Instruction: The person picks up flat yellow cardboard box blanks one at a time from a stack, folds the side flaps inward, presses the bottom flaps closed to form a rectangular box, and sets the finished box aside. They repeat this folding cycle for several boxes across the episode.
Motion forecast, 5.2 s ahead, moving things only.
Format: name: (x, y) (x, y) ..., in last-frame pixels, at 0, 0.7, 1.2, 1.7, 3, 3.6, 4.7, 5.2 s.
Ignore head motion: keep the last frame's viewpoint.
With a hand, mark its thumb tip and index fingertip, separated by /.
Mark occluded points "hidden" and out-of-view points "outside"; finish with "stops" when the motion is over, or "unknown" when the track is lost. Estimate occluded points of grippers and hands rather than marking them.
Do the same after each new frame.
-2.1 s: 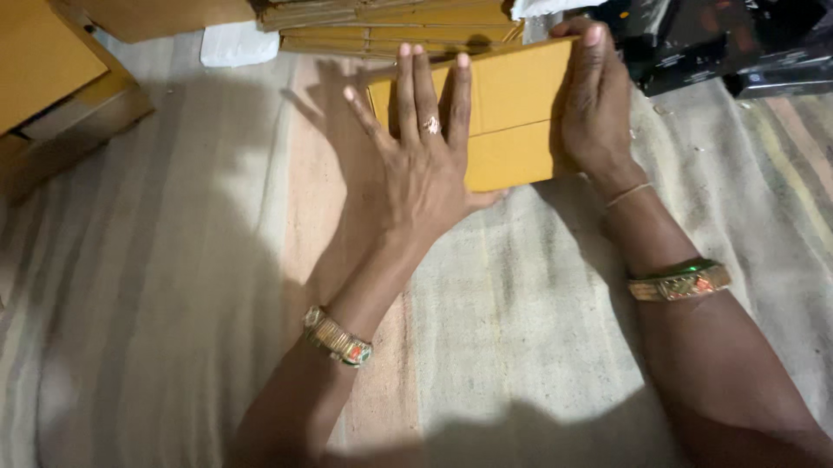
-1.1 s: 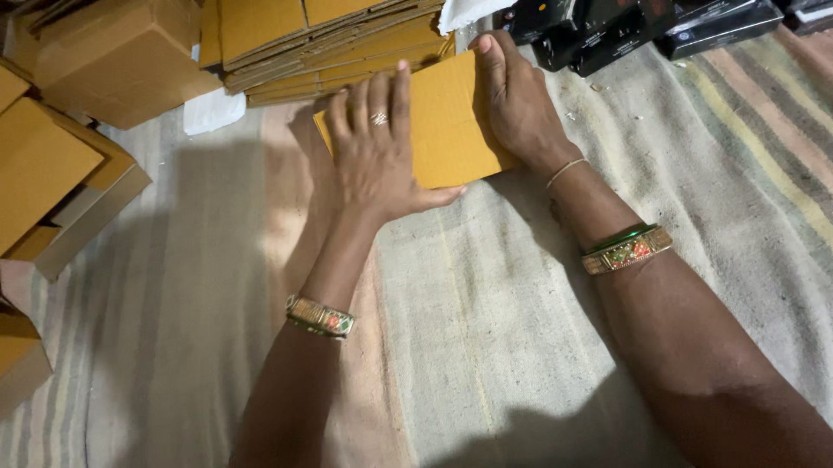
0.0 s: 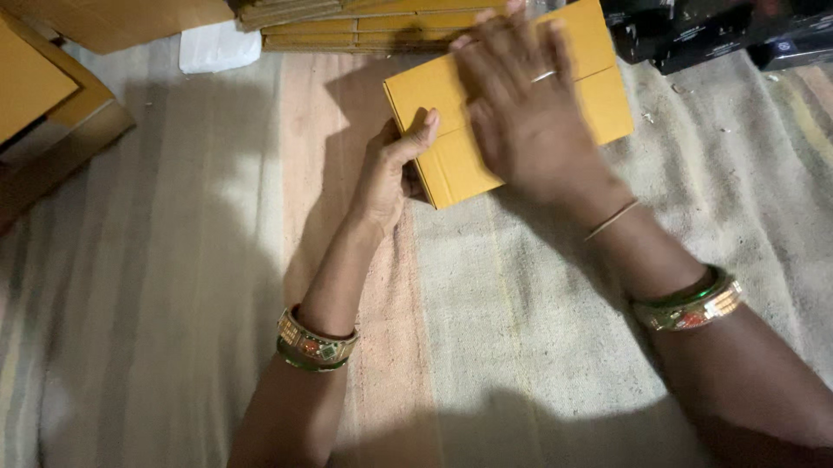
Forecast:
yellow cardboard box: (508, 101) (496, 102) (502, 102) (500, 102) (463, 101) (470, 109) (468, 110) (479, 106)
left hand: (431, 119)/(433, 110) (423, 113)/(429, 108) (429, 117)/(427, 107) (440, 120)/(425, 103) (525, 176)/(472, 27) (416, 137)/(385, 92) (409, 117)/(391, 104) (408, 119)/(391, 99)
right hand: (473, 107)/(467, 38) (562, 48)/outside (495, 81)/(492, 22) (589, 20)/(562, 8) (545, 35)/(532, 23) (560, 34)/(537, 26) (554, 46)/outside (430, 142)/(408, 88)

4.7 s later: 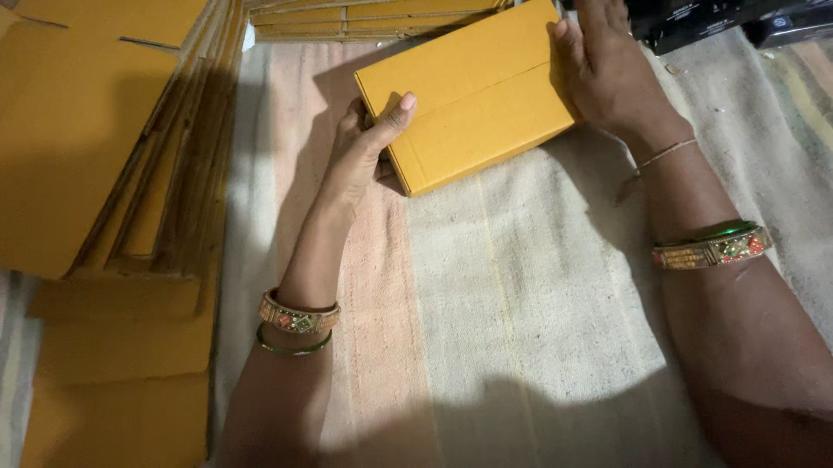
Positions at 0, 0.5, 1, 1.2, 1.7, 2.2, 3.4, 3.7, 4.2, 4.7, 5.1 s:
yellow cardboard box: (469, 97) (480, 92) (498, 115) (525, 114) (510, 114) (481, 102) (474, 112) (464, 97) outside stops
left hand: (408, 105)/(390, 92) (408, 107)/(390, 87) (469, 150)/(418, 73) (472, 175)/(419, 95) (473, 176)/(425, 110) (439, 150)/(396, 90) (424, 138)/(401, 102) (367, 123)/(368, 88) (248, 121)/(243, 102) (330, 115)/(325, 105) (401, 150)/(401, 139)
right hand: (556, 30)/outside (431, 130)/(407, 75) outside/(582, 12) (436, 114)/(433, 106) outside outside outside/(547, 7) outside outside/(547, 33) (558, 19)/(547, 34) outside

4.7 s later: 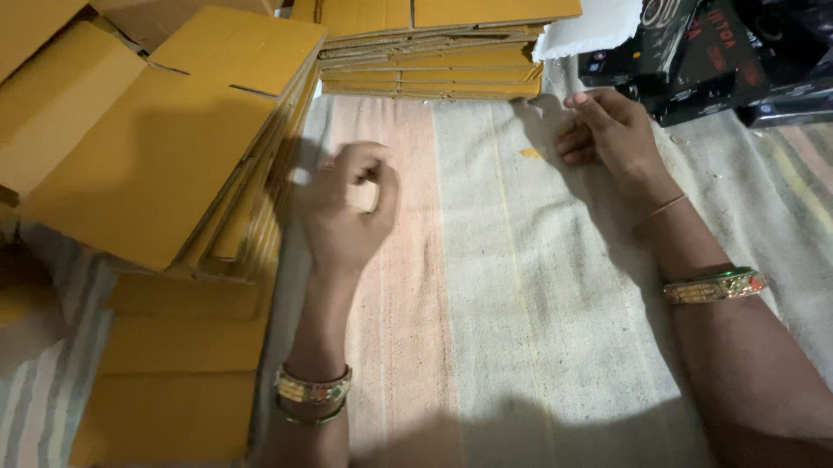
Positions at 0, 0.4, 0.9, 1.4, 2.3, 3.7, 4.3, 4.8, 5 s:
thick bunch of flat yellow box blanks: (169, 143) (169, 143) (181, 140) (188, 142) (397, 107) (379, 6) stops
small bunch of flat yellow box blanks: hidden hidden (179, 257) (179, 257) (179, 257) (185, 159) (149, 155) (186, 157) (319, 96)
left hand: (388, 161)/(386, 154) (440, 194)/(440, 184) (428, 187)/(423, 186) (444, 186)/(437, 180) (417, 186)/(414, 174) (418, 193)/(410, 173) (420, 197)/(418, 181) (391, 182)/(391, 165) (411, 188)/(411, 167)
right hand: (579, 97)/(569, 107) (520, 56)/(513, 67) (207, 88)/(248, 117) (228, 73)/(220, 66) (523, 31)/(493, 23) (242, 117)/(254, 120) (176, 119)/(185, 122) (333, 89)/(319, 89) unknown

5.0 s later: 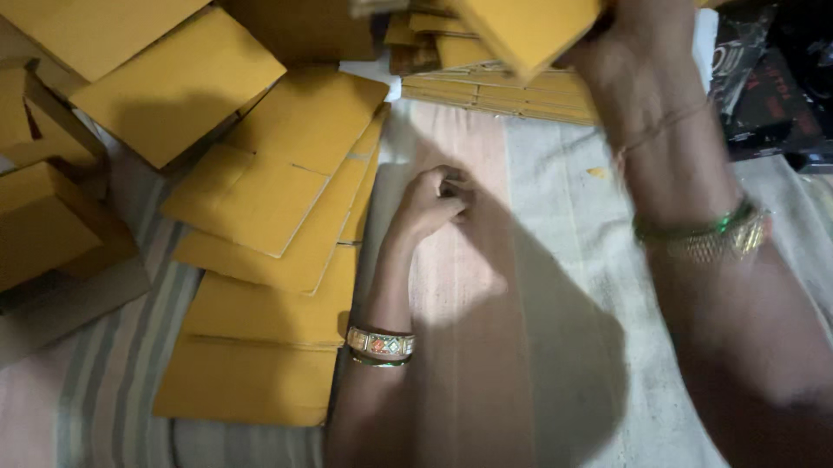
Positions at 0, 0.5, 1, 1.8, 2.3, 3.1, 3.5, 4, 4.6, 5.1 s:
small bunch of flat yellow box blanks: (467, 93) (605, 41) (614, 6) stops
yellow cardboard box blank: (280, 156) (280, 156) (280, 156) (332, 125) (594, 102) (631, 104) (578, 107) (566, 120) (562, 158) (578, 172)
yellow cardboard box blank: (293, 241) (293, 241) (293, 241) (279, 259) (429, 159) (259, 68) (286, 76) (314, 105) stops
left hand: (472, 196)/(473, 178) (480, 195)/(468, 178) (472, 205)/(457, 193) (448, 175)/(443, 176) (362, 138)/(395, 148) (257, 168)/(220, 161) (331, 162)/(238, 194) (414, 177)/(362, 134) (471, 182)/(455, 154) (476, 187)/(450, 140)

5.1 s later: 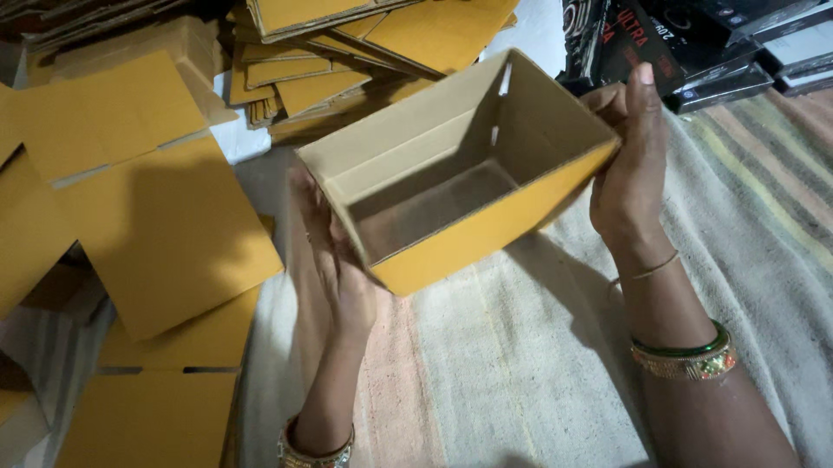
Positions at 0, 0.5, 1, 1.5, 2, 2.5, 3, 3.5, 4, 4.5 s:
yellow cardboard box blank: (456, 175) (450, 176) (453, 173) (456, 173) (426, 185) (420, 195) (432, 196) stops
left hand: (340, 230)/(313, 182) (350, 290)/(316, 180) (402, 254)/(334, 176) (383, 248)/(359, 189) (317, 251)/(329, 244) (368, 252)/(332, 194) (322, 222)/(343, 247) (339, 208)/(291, 171) (343, 206)/(338, 165) (345, 208)/(344, 184)
right hand: (643, 78)/(583, 114) (606, 96)/(559, 101) (565, 128)/(551, 97) (545, 141)/(564, 108) (510, 200)/(538, 178) (469, 229)/(481, 201) (511, 165)/(507, 167) (503, 154)/(542, 57) (498, 158)/(507, 128) (493, 173)/(483, 138)

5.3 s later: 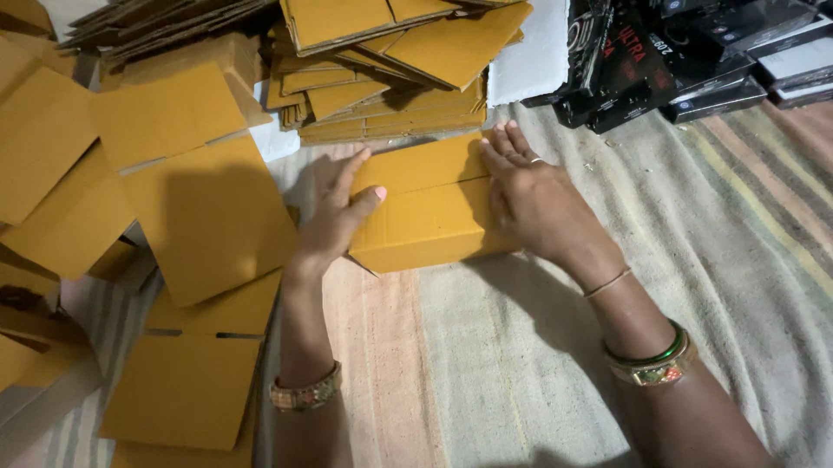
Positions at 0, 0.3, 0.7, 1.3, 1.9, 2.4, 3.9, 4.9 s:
yellow cardboard box blank: (429, 202) (439, 197) (445, 200) (445, 204) (450, 210) (462, 206) stops
left hand: (386, 186)/(373, 148) (446, 190)/(445, 138) (427, 191)/(392, 150) (451, 211)/(433, 158) (477, 245)/(456, 176) (431, 203)/(371, 166) (466, 202)/(419, 163) (458, 196)/(406, 157)
right hand: (500, 183)/(488, 138) (473, 200)/(468, 151) (463, 185)/(492, 136) (483, 208)/(491, 160) (495, 229)/(492, 175) (505, 166)/(511, 119) (494, 186)/(486, 134) (507, 169)/(499, 123)

